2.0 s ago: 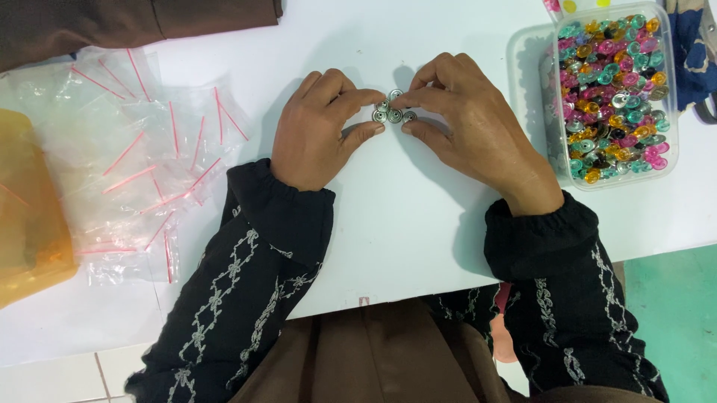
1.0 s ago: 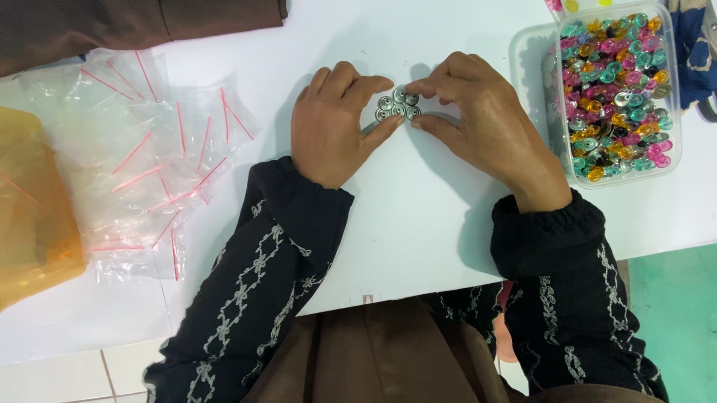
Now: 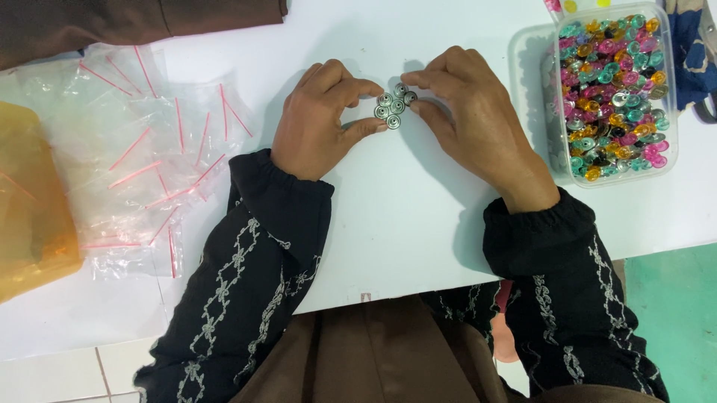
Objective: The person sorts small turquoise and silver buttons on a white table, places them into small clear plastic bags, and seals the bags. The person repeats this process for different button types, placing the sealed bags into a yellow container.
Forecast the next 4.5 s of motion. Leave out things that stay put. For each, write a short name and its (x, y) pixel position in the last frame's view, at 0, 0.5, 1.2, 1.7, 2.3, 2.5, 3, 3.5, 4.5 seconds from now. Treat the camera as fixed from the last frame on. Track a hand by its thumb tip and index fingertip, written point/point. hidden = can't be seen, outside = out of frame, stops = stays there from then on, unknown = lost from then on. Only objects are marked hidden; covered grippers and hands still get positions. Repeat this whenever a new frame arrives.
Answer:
bunch of silver buttons: (394, 105) (394, 107) (392, 108) (392, 111) (391, 112) (390, 112) (388, 111) (382, 117) (382, 117)
left hand: (387, 124)/(378, 96) (387, 120)/(379, 97) (391, 134)/(380, 98) (400, 138)/(377, 93) (395, 136)/(388, 89) (394, 133)/(388, 90) (393, 136)/(365, 105) (373, 120)/(358, 94) (156, 165)/(50, 131)
right hand: (414, 102)/(404, 74) (414, 101)/(410, 90) (411, 105)/(409, 100) (410, 109)/(397, 79) (408, 119)/(395, 92) (406, 121)/(394, 93) (406, 123)/(394, 92) (412, 83)/(394, 78) (165, 168)/(111, 153)

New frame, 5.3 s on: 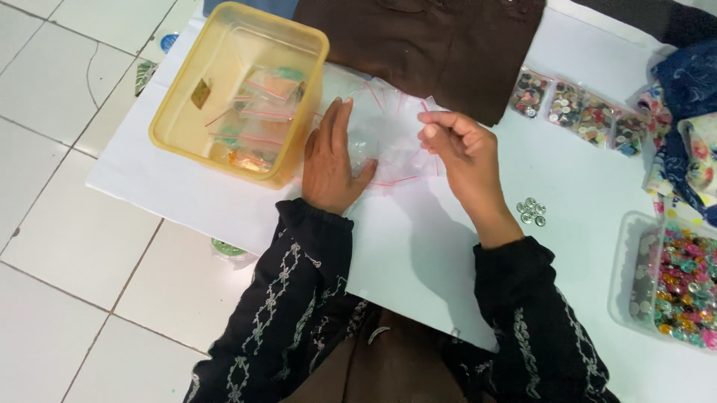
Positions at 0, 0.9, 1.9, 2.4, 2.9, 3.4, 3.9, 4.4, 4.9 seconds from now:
small clear zip bag with red seal: (423, 140) (524, 187) (520, 187) (524, 190) (522, 194) (521, 191) (510, 186) (503, 189) (504, 188)
left hand: (372, 158)/(347, 99) (526, 188)/(526, 186) (522, 194)/(523, 182) (527, 190)/(525, 187) (525, 200)/(516, 190) (522, 194)/(514, 186) (513, 182)/(506, 180) (507, 190)/(524, 171) (512, 191)/(521, 169)
right hand: (427, 130)/(421, 119) (523, 192)/(538, 169) (531, 190)/(534, 174) (527, 190)/(533, 173) (528, 190)/(531, 179) (526, 189)/(532, 177) (529, 191)/(525, 190) (503, 196)/(508, 195) (508, 195)/(511, 188)

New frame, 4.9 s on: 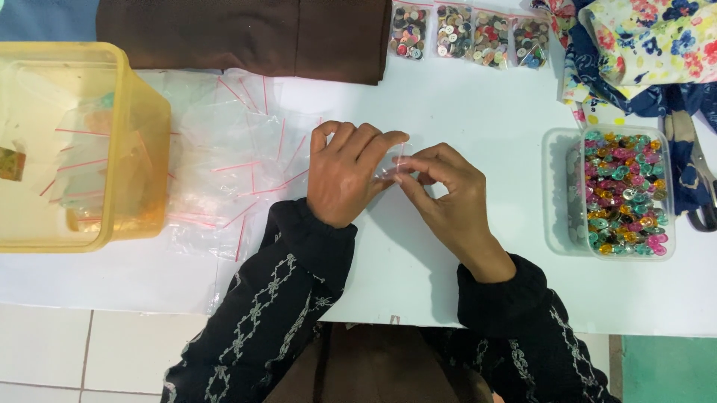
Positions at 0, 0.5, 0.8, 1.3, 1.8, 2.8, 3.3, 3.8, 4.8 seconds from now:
small clear zip bag with red seal: (391, 165) (394, 165) (396, 149) (394, 152) (398, 157) (401, 149) (394, 144) (398, 146) (392, 138)
bunch of silver buttons: (447, 167) (447, 167) (447, 167) (447, 167) (447, 167) (430, 157) (434, 144) (395, 141) hidden
left hand: (406, 162)/(401, 139) (407, 163)/(413, 130) (391, 154)/(394, 120) (405, 156)/(404, 122) (410, 161)/(407, 128) (418, 164)/(412, 130) (416, 159)/(407, 126) (419, 164)/(412, 132) (414, 153)/(405, 121)
right hand: (396, 173)/(395, 164) (397, 175)/(391, 159) (409, 173)/(404, 137) (397, 184)/(397, 144) (395, 193)/(393, 152) (434, 178)/(424, 162) (440, 153)/(435, 146) (416, 136)/(411, 128) (442, 145)/(438, 114)

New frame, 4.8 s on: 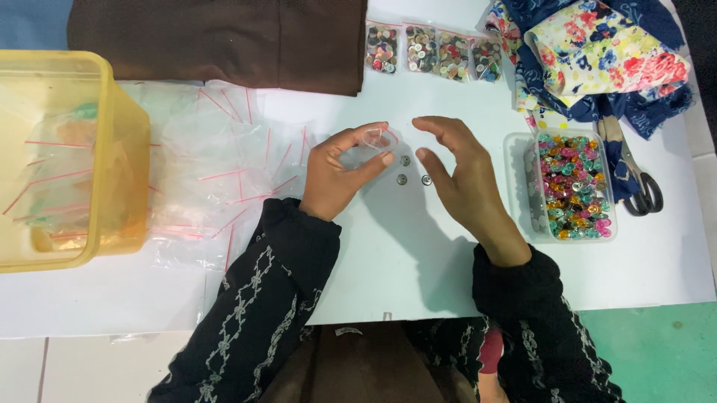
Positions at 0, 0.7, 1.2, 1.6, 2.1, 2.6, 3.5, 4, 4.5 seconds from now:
small clear zip bag with red seal: (374, 144) (374, 147) (374, 149) (380, 151) (380, 153) (375, 150) (375, 156) (385, 153) (395, 153)
bunch of silver buttons: hidden hidden hidden hidden hidden hidden (373, 179) (382, 173) (387, 167)
pair of silver buttons: (413, 179) (403, 181) (407, 168) (427, 145) (391, 148) hidden hidden hidden hidden
left hand: (396, 158)/(385, 129) (395, 160)/(385, 129) (397, 161)/(386, 130) (399, 165)/(390, 137) (402, 169)/(392, 144) (396, 162)/(386, 133) (385, 150)/(388, 132) (379, 145)/(390, 130) (395, 181)/(389, 156)
right hand: (422, 148)/(417, 121) (412, 194)/(398, 187) (412, 164)/(405, 161) (424, 139)/(421, 130) (399, 144)/(386, 134) (407, 173)/(400, 171) (404, 141)/(400, 128) (390, 158)/(390, 159) (402, 150)/(399, 152)

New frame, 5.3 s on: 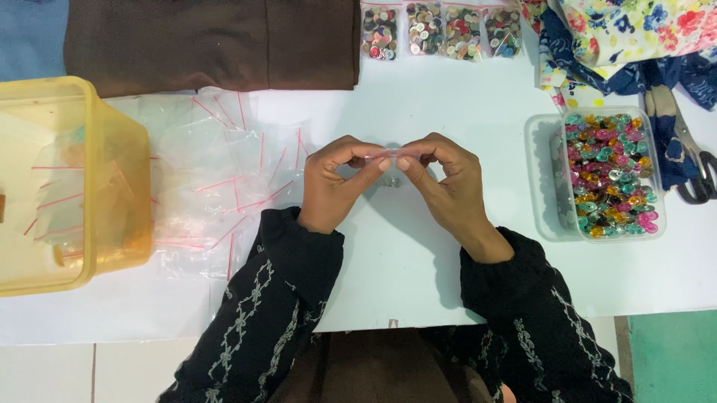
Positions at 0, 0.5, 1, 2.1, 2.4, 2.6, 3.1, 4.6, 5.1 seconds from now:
small clear zip bag with red seal: (391, 167) (389, 169) (427, 129) (393, 162) (393, 162) (386, 152) (387, 145) (404, 152) (393, 162)
bunch of silver buttons: (390, 179) (388, 180) (422, 148) (395, 158) (399, 163) (397, 155) (392, 156) (396, 160) (384, 178)
left hand: (392, 160)/(388, 152) (392, 160)/(391, 155) (380, 152)/(392, 139) (393, 164)/(392, 143) (401, 182)/(396, 144) (384, 162)/(376, 126) (397, 177)/(379, 123) (391, 168)/(383, 131) (379, 151)/(384, 148)
right hand: (398, 158)/(395, 153) (397, 159)/(397, 160) (445, 128)/(443, 126) (407, 144)/(407, 143) (409, 144)/(410, 148) (416, 140)/(413, 145) (400, 154)/(405, 153) (403, 148)/(395, 156) (396, 156)/(392, 159)

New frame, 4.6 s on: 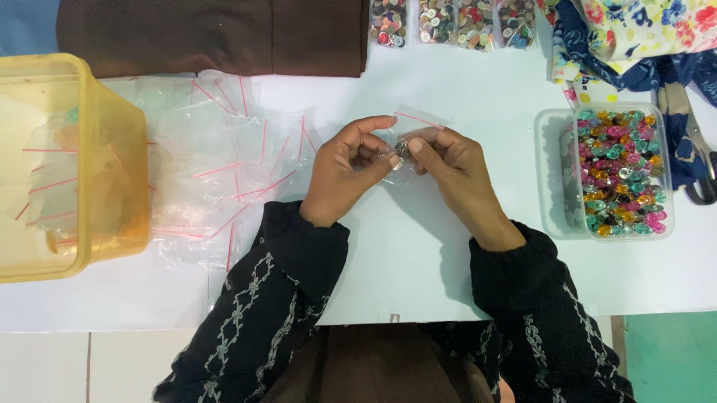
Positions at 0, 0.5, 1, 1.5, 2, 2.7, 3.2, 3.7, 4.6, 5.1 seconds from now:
small clear zip bag with red seal: (410, 143) (399, 154) (396, 160) (398, 161) (395, 166) (422, 124) (387, 118) (392, 117) (395, 135) (255, 153)
bunch of silver buttons: (402, 152) (390, 170) (391, 175) (392, 176) (390, 180) (415, 144) (400, 144) (403, 144) (394, 158) (263, 184)
left hand: (396, 160)/(390, 121) (385, 142)/(390, 139) (385, 136)/(388, 135) (395, 145)/(395, 136) (397, 152)/(394, 147) (416, 176)/(402, 122) (388, 146)/(397, 131) (399, 157)/(390, 117) (389, 159)/(393, 131) (219, 202)/(196, 151)
right hand: (410, 139)/(401, 148) (402, 147)/(398, 151) (414, 138)/(406, 141) (412, 138)/(407, 144) (404, 149)/(404, 149) (428, 130)/(424, 133) (418, 137)/(423, 111) (407, 145)/(415, 118) (395, 154)/(397, 138) (267, 177)/(266, 142)

